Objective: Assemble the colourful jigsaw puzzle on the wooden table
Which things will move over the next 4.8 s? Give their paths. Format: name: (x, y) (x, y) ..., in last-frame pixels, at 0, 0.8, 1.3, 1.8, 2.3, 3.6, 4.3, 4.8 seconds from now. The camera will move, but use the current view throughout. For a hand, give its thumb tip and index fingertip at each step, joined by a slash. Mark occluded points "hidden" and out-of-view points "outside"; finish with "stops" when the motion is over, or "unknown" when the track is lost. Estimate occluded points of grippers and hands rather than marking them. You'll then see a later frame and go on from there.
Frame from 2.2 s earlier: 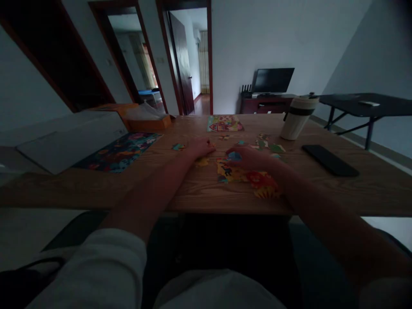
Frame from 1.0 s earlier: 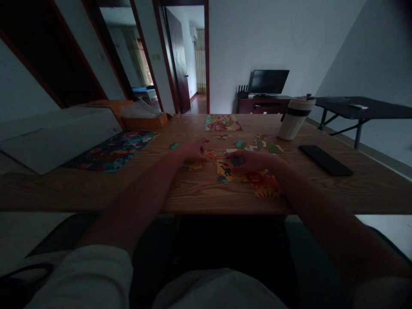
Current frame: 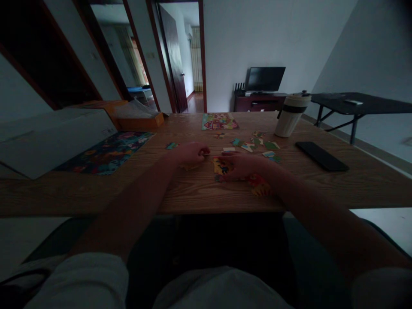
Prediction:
orange-red jigsaw piece: (204, 154) (210, 157) (214, 159) (217, 159) (216, 158) stops
right hand: (220, 182)/(216, 159) (222, 175)/(216, 158) (219, 182)/(216, 162) (225, 180)/(222, 161) (253, 129)/(249, 131) unknown

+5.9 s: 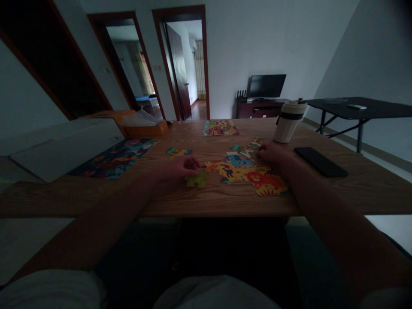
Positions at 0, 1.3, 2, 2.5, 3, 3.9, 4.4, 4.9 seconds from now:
multicoloured jigsaw piece with green back: (196, 179) (205, 180) (201, 176) (199, 176) (193, 175) (197, 163) (202, 164) (202, 165)
left hand: (199, 174)/(197, 170) (202, 187)/(205, 183) (196, 178)/(201, 177) (198, 180)/(205, 177) (198, 182)/(201, 173) (193, 173)/(204, 159) (200, 172)/(207, 159) (207, 171)/(208, 163)

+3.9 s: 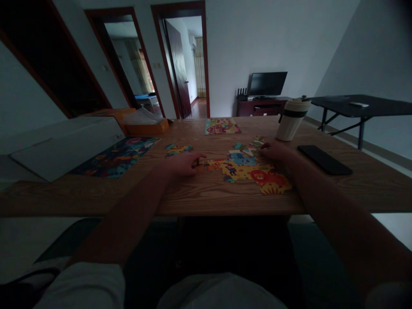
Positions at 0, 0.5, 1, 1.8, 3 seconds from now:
left hand: (196, 172)/(206, 158) (202, 171)/(209, 158) (209, 170)/(210, 162) (208, 169)/(210, 165) (208, 170)/(208, 167)

